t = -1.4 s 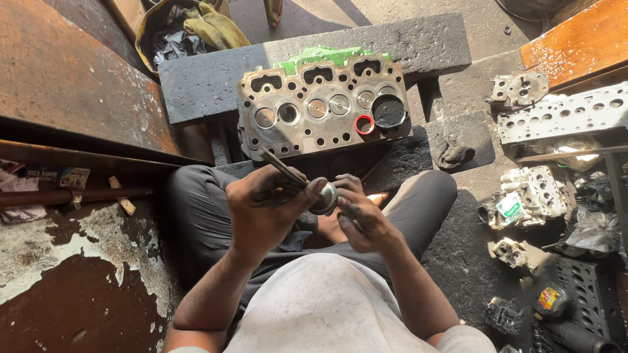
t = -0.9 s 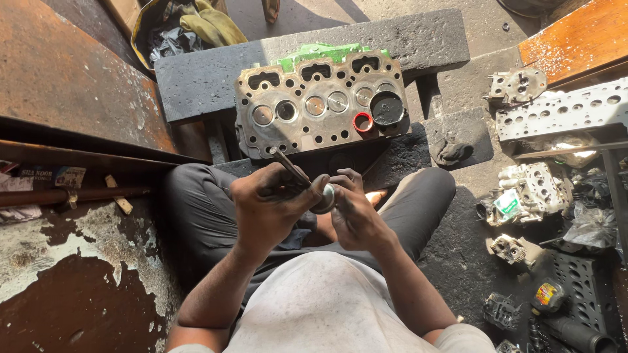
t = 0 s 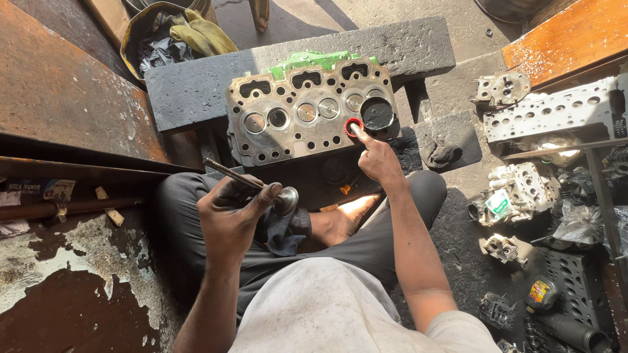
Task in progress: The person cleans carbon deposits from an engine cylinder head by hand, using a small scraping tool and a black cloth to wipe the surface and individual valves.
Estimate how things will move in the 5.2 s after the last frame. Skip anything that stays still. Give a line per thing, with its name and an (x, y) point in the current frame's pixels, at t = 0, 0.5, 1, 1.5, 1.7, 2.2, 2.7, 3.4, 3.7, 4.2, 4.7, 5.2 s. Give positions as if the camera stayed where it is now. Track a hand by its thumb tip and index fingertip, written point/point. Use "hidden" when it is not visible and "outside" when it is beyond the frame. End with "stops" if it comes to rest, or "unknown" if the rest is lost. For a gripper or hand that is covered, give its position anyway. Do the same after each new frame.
metal engine valve: (255, 184) (249, 184) (272, 160) (295, 167) (294, 167) (290, 163) (284, 169) (285, 167) (287, 169) (289, 167) (271, 159) (210, 165)
black cloth: (284, 231) (284, 231) (284, 231) (284, 231) (284, 231) (284, 231) (284, 231) (284, 231) (284, 231) (284, 231) (284, 231) (266, 225)
left hand: (276, 189)/(265, 189) (270, 189)/(260, 189) (287, 175)/(283, 160) (307, 183)/(307, 163) (305, 180)/(306, 165) (304, 175)/(298, 165) (294, 178)/(298, 167) (290, 179)/(296, 167) (297, 181)/(298, 168) (304, 180)/(297, 166) (290, 172)/(278, 165) (232, 166)/(219, 166)
right hand: (369, 152)/(356, 124) (371, 154)/(357, 125) (345, 200)/(348, 149) (348, 221)/(341, 167) (350, 219)/(336, 168) (349, 216)/(330, 170) (342, 203)/(330, 172) (330, 213)/(330, 184) (331, 213)/(326, 172) (330, 206)/(321, 183) (329, 207)/(317, 173) (283, 232)/(278, 213)

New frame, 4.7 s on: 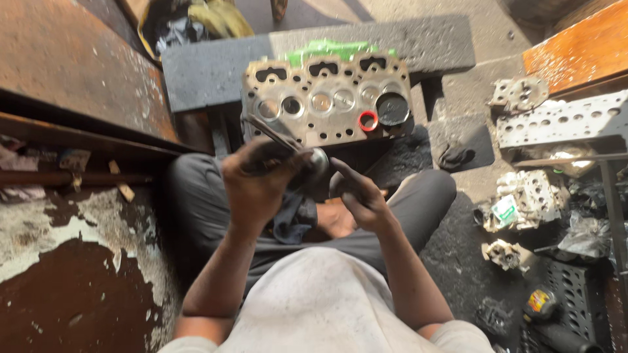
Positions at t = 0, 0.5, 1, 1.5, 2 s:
metal engine valve: (286, 143) (226, 145) (229, 147) (242, 154) (305, 197)
black cloth: (292, 218) (276, 210) (282, 207) (280, 209) hidden
left hand: (305, 157)/(293, 149) (247, 148)/(234, 147) (249, 149)/(237, 147) (259, 157)/(248, 154) (306, 193)/(311, 189)
right hand: (338, 197)/(329, 162) (289, 221)/(285, 201) (291, 211)/(297, 203) (282, 208)/(287, 197) (335, 185)/(316, 154)

